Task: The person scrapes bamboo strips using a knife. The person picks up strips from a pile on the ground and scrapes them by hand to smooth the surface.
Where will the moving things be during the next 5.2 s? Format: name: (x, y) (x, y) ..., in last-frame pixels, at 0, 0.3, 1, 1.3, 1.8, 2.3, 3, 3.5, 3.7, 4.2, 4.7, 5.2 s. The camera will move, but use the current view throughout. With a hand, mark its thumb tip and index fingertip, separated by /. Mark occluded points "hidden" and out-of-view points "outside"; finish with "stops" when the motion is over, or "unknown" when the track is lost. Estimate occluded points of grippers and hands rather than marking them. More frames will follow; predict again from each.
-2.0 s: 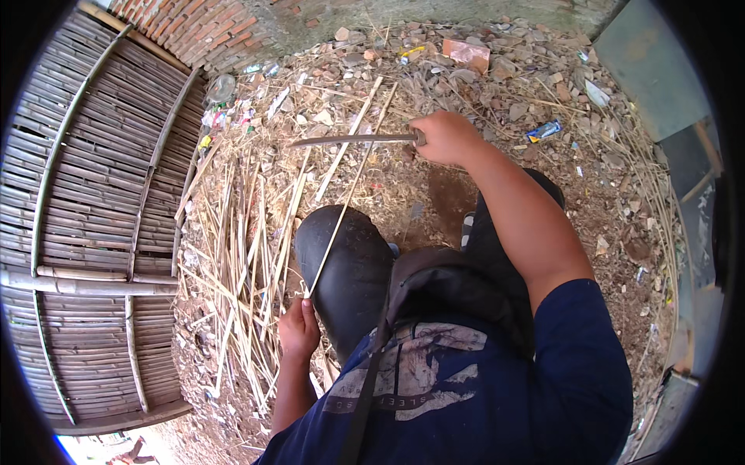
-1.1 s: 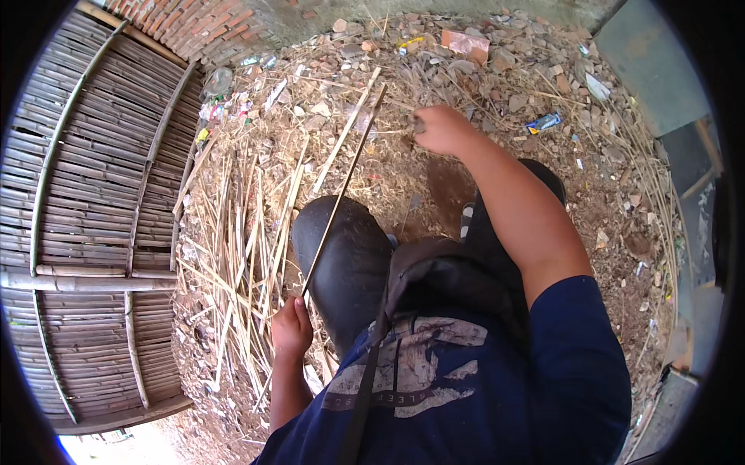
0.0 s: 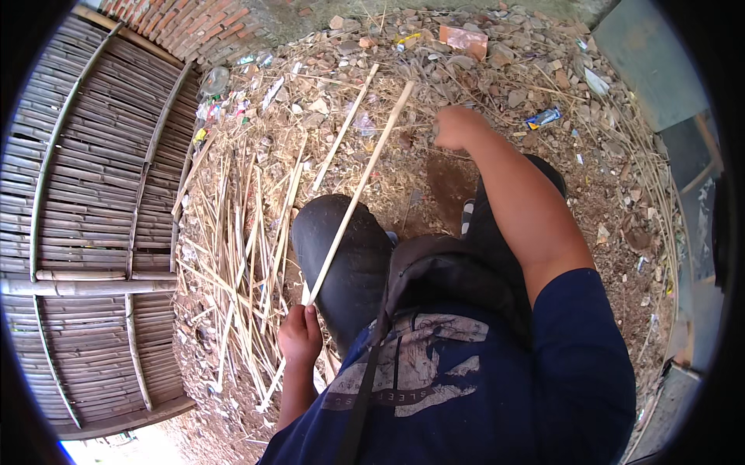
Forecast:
long machete-like knife: (417, 102) (422, 59) (374, 118) (383, 130) (381, 101) (361, 124) (369, 119) (389, 128) (365, 122) (383, 113) (361, 134) (404, 95)
thin bamboo strip: (353, 203) (351, 202) (345, 205) (349, 204) (351, 202) (346, 199) (343, 198) (348, 194) (341, 193) (347, 191) stops
left hand: (311, 307)/(308, 318) (311, 306)/(307, 315) (310, 299)/(308, 312) (304, 296)/(303, 307) (302, 295)/(302, 307) (298, 295)/(300, 312) (298, 293)/(302, 311) (303, 290)/(305, 309) (299, 293)/(302, 310) (300, 285)/(301, 302) stops
right hand: (443, 141)/(446, 132) (438, 101)/(450, 96) (421, 142)/(418, 129) (420, 146)/(416, 141) (427, 130)/(425, 118) (417, 144)/(415, 134) (421, 143)/(418, 136) (430, 140)/(430, 131) (422, 136)/(422, 125) (436, 133)/(434, 126) (423, 139)/(417, 131) (439, 126)/(441, 117)

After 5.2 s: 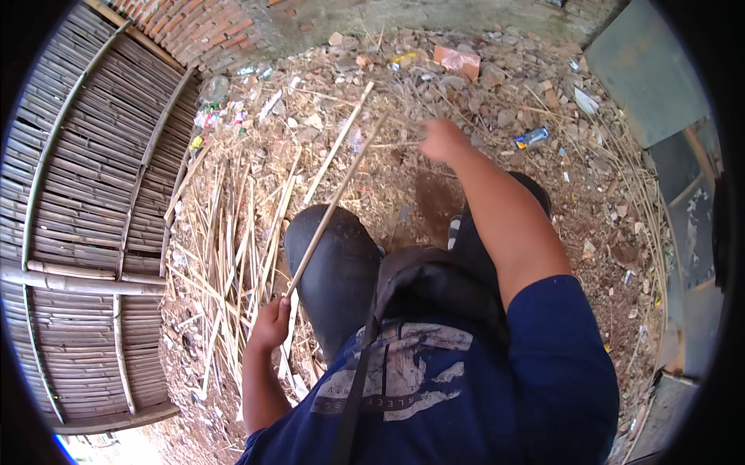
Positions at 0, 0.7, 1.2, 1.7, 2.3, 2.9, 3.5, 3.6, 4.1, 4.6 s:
long machete-like knife: (390, 114) (416, 63) (432, 53) (460, 100) (484, 130) (450, 139) (408, 138) (414, 134) (382, 115) (336, 174)
medium-width bamboo strip: (339, 142) (339, 142) (339, 142) (339, 142) (337, 138) (327, 156) (285, 202) (261, 200) (289, 206) (315, 202)
left hand: (286, 299)/(287, 312) (238, 317)/(211, 308) (303, 305)/(283, 299) (320, 236)/(309, 228) (326, 202)/(316, 198) (319, 217)/(308, 228) (270, 270)/(271, 281) (262, 286)/(263, 293) (286, 316)/(285, 322) (296, 319)/(293, 331)
right hand: (423, 144)/(425, 136) (426, 117)/(436, 107) (439, 100)/(451, 98) (477, 135)/(488, 133) (507, 164)/(520, 160) (463, 165)/(474, 153) (435, 163)/(443, 149) (443, 159)/(448, 143) (428, 146)/(430, 127) (387, 176)/(387, 165)

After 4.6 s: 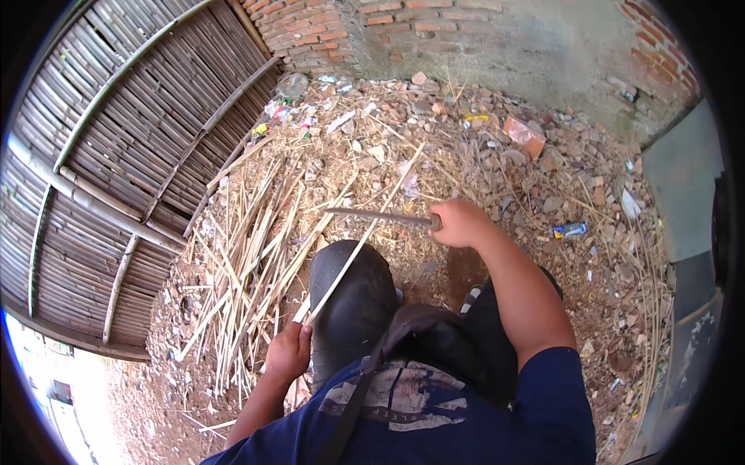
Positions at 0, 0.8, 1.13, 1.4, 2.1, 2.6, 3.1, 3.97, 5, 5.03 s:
long machete-like knife: (390, 216) (398, 226) (380, 236) (393, 212) (383, 253) (409, 209) (404, 209) (388, 250) (415, 188) (414, 189)
medium-width bamboo strip: (365, 237) (385, 233) (383, 236) (383, 233) (387, 234) (380, 234) (379, 228) (386, 236) (382, 245) (382, 245)
left hand: (308, 329)/(300, 337) (318, 323)/(309, 330) (317, 322)/(307, 327) (317, 320)/(309, 327) (320, 323)/(309, 330) (322, 322)/(311, 329) (320, 321)/(310, 327) stops
right hand: (434, 234)/(437, 224) (436, 242)/(430, 229) (433, 252)/(428, 234) (440, 241)/(435, 228) (432, 248)/(425, 237) (442, 242)/(439, 232) (444, 238)/(441, 226) (433, 254)/(432, 240) (456, 223)/(457, 217) (452, 225)/(453, 220)

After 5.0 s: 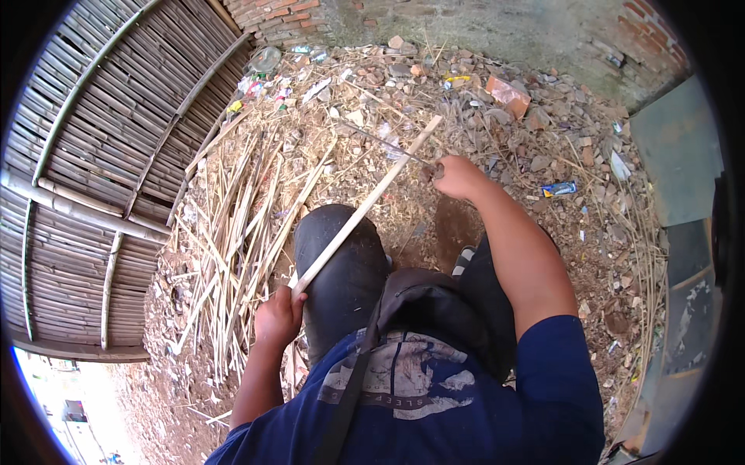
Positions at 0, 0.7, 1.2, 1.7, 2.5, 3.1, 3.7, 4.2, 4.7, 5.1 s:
long machete-like knife: (396, 148) (404, 154) (428, 131) (440, 124) (371, 190) (412, 139) (381, 171) (379, 178) (458, 112) (460, 106)
medium-width bamboo strip: (365, 207) (369, 203) (371, 204) (371, 203) (368, 201) (366, 201) (366, 209) (364, 204) (343, 203) hidden
left hand: (304, 295)/(288, 298) (304, 298)/(291, 303) (302, 296)/(289, 300) (295, 295)/(289, 301) (303, 305)/(297, 313) (303, 301)/(293, 311) (296, 304)/(288, 314) (297, 304)/(290, 315) (280, 304)/(276, 314) (253, 314)/(228, 308)
right hand: (439, 184)/(439, 178) (440, 186)/(437, 178) (451, 174)/(450, 166) (453, 165)/(459, 156) (422, 206)/(426, 194) (436, 180)/(441, 169) (437, 185)/(435, 180) (437, 186)/(434, 174) (462, 151)/(475, 135) (468, 153)/(483, 139)

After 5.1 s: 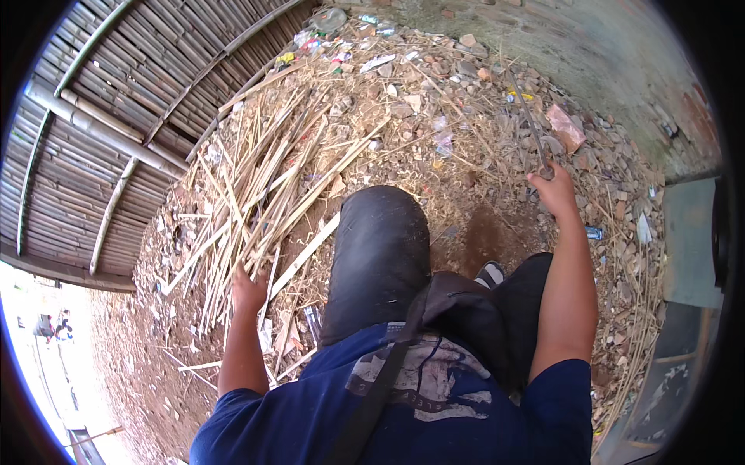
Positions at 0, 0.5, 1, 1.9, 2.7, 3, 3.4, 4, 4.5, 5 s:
long machete-like knife: (533, 128) (549, 141) (551, 227) (542, 217) (539, 172) (520, 74) (549, 95) (583, 127) (535, 138) (432, 164)
wide flat bamboo strip: (298, 263) (298, 263) (300, 260) (310, 252) (302, 165) (337, 108) (474, 120) (505, 164) (464, 165) (443, 162)
left hand: (264, 275)/(238, 262) (316, 312)/(300, 308) (313, 276)/(297, 268) (305, 267)/(298, 268) (310, 192)/(300, 174) (335, 138)/(327, 112) (433, 148)/(432, 117) (402, 215)/(398, 172) (383, 221)/(359, 211) (382, 226)/(351, 218)
right hand: (529, 176)/(544, 166) (551, 185)/(557, 183) (566, 259)/(571, 259) (560, 249)/(564, 249) (542, 204)/(551, 202) (506, 138)/(515, 136) (517, 147)/(524, 150) (540, 146)/(540, 154) (515, 158)/(523, 168) (470, 208)/(471, 198)

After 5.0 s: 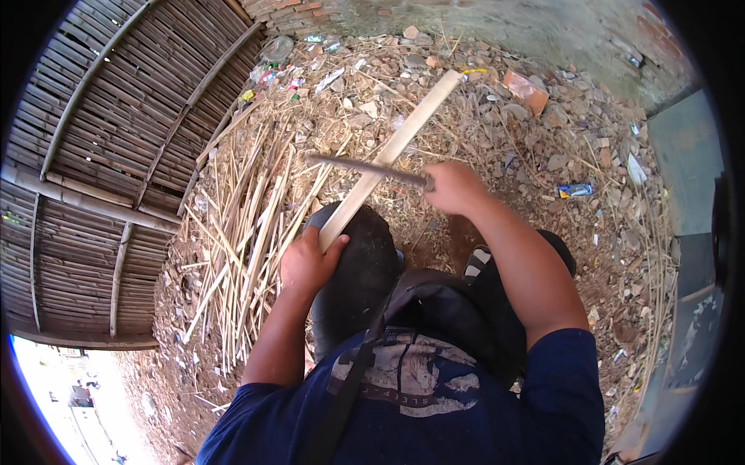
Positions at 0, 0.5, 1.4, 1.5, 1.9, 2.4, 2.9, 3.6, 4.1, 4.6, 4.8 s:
long machete-like knife: (378, 170) (383, 171) (386, 168) (378, 167) (400, 138) (388, 153) (364, 194) (377, 171) (368, 176) (364, 186) (383, 162)
right hand: (427, 202)/(427, 191) (440, 192)/(437, 182) (441, 187)/(440, 177) (436, 191)/(436, 179) (440, 180)/(441, 172) (439, 183)/(439, 176) (429, 199)/(427, 188) (435, 192)/(433, 184) (429, 194)/(427, 188) (425, 198)/(423, 188) (434, 188)/(433, 181)

